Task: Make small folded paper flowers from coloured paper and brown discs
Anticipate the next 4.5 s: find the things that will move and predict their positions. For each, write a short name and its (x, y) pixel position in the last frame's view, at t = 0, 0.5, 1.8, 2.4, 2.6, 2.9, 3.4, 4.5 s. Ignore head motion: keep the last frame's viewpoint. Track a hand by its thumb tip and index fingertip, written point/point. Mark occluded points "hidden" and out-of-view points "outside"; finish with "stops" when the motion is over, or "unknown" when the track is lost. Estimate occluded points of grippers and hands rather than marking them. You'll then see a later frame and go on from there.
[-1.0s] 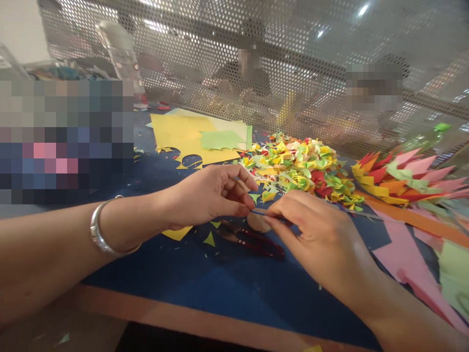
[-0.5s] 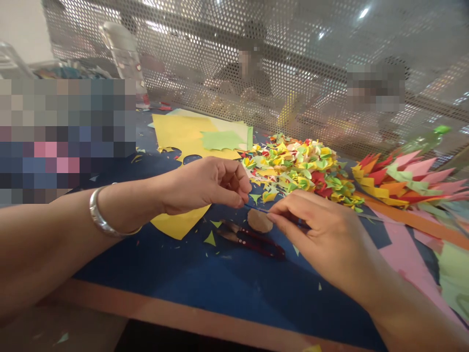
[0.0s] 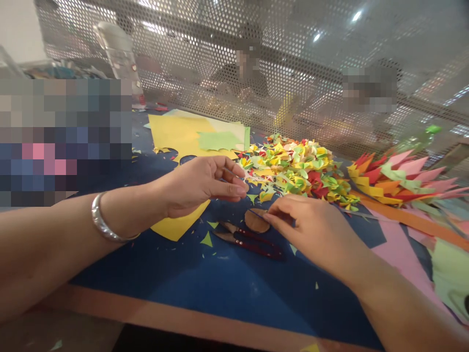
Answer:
left hand: (246, 191)/(242, 177) (260, 213)/(257, 182) (262, 216)/(254, 196) (264, 213)/(250, 203) (263, 215)/(251, 206) (264, 212)/(250, 208) (262, 215)/(253, 212) (258, 205)/(250, 210)
right hand: (269, 214)/(273, 222) (260, 214)/(252, 212) (262, 211)/(257, 211) (263, 211)/(258, 213) (263, 211)/(258, 212) (263, 212)/(257, 209) (263, 213)/(253, 206) (263, 212)/(257, 208)

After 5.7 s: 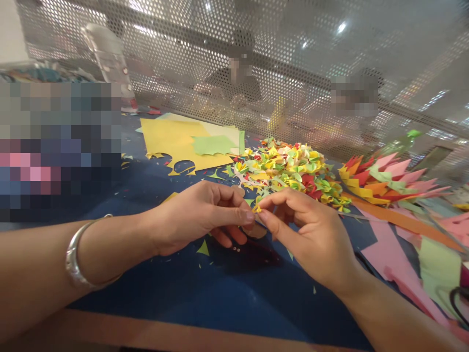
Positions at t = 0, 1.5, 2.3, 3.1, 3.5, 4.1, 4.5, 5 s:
tiny yellow paper coil: (258, 208) (265, 225) (250, 227) stops
yellow and green folded paper flower: hidden hidden hidden (270, 182) (268, 188) (272, 196) (267, 186) (268, 192)
left hand: (262, 217)/(253, 223) (265, 192)/(262, 193) (263, 197)/(263, 196) (272, 179)/(267, 184) (276, 194)/(265, 190) (268, 185)/(273, 177) (263, 180)/(261, 183) (264, 187)/(261, 189)
right hand: (261, 215)/(259, 214) (273, 225)/(269, 230) (274, 215)/(272, 223) (283, 194)/(280, 187) (278, 196)/(276, 195) (278, 191)/(278, 204) (279, 187)/(275, 198) (273, 194)/(273, 196)

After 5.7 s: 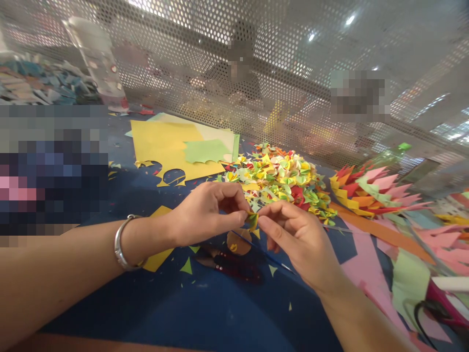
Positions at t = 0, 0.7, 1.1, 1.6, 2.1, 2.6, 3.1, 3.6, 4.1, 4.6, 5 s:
yellow and green folded paper flower: (252, 220) (252, 221) (253, 224) (256, 226) (254, 225) (252, 228) (252, 225) (249, 226) (243, 238) (238, 253) (257, 218)
left hand: (245, 216)/(246, 216) (247, 215)/(245, 216) (248, 222)/(248, 223) (255, 222)/(248, 223) (250, 226)/(249, 222) (242, 227)/(246, 225) (244, 226)/(245, 223) (252, 221)/(246, 218) (247, 229)/(244, 228) (247, 246)/(245, 243) (244, 193)/(240, 191)
right hand: (259, 219)/(258, 221) (259, 221)/(258, 222) (260, 225)/(258, 221) (264, 226)/(259, 223) (262, 228)/(256, 225) (259, 228)/(253, 228) (258, 227)/(251, 225) (258, 228)/(251, 229) (253, 240)/(244, 228) (245, 260)/(236, 256) (260, 223)/(258, 217)

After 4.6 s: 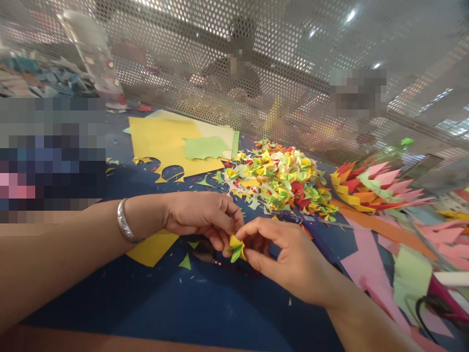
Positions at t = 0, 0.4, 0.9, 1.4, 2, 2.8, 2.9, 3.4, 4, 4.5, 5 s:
yellow and green folded paper flower: (237, 248) (256, 213) (260, 208) (260, 208) (257, 209) (256, 210) (256, 211) (257, 210) (255, 210) (250, 213) (251, 214)
left hand: (246, 241)/(244, 238) (242, 188)/(239, 186) (243, 205)/(253, 205) (242, 210)/(255, 206) (248, 215)/(248, 215) (241, 212)/(247, 211) (241, 212)/(248, 210) (244, 216)/(249, 213) (243, 213)/(247, 214) (239, 220)/(242, 223) (240, 218)/(239, 221)
right hand: (243, 255)/(235, 251) (259, 218)/(257, 212) (263, 212)/(261, 207) (263, 212)/(261, 207) (261, 214)/(259, 209) (261, 216)/(258, 210) (261, 216)/(258, 210) (261, 217)/(258, 211) (260, 217)/(256, 212) (256, 219)/(252, 218) (256, 220)/(250, 218)

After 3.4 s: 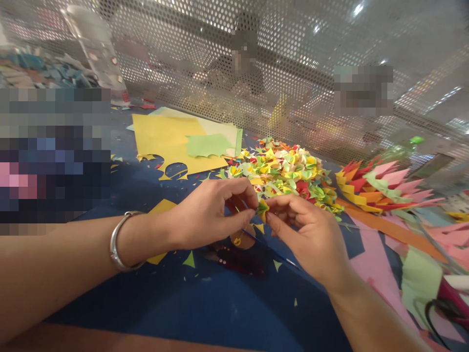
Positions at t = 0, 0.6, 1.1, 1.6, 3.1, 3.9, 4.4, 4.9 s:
yellow and green folded paper flower: (262, 208) (260, 209) (255, 211) (256, 213) (256, 220) (247, 195) (247, 195) (253, 197)
blue hot glue gun: hidden hidden hidden hidden hidden (314, 232) (314, 232) (356, 225)
left hand: (249, 215)/(254, 212) (248, 211)/(252, 213) (243, 219)/(247, 222) (245, 217)/(244, 220) (242, 225)/(248, 226) (239, 195)/(240, 195) (242, 195)/(240, 193) (247, 199)/(243, 194)
right hand: (266, 216)/(263, 210) (265, 216)/(261, 210) (261, 218)/(257, 217) (261, 219)/(255, 217) (262, 221)/(255, 227) (309, 230)/(309, 228) (328, 245)/(329, 238) (366, 230)/(341, 229)

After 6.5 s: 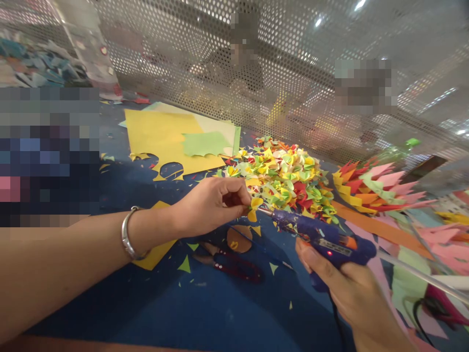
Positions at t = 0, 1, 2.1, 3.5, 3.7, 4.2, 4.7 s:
left hand: (243, 209)/(243, 210) (244, 211)/(245, 213) (242, 208)/(245, 209) (237, 203)/(243, 201) stops
right hand: (300, 248)/(303, 264) (295, 252)/(294, 254) (298, 246)/(304, 266) (246, 249)/(238, 244) (243, 247)/(236, 244) (245, 245)/(241, 245) (245, 244)/(242, 244)

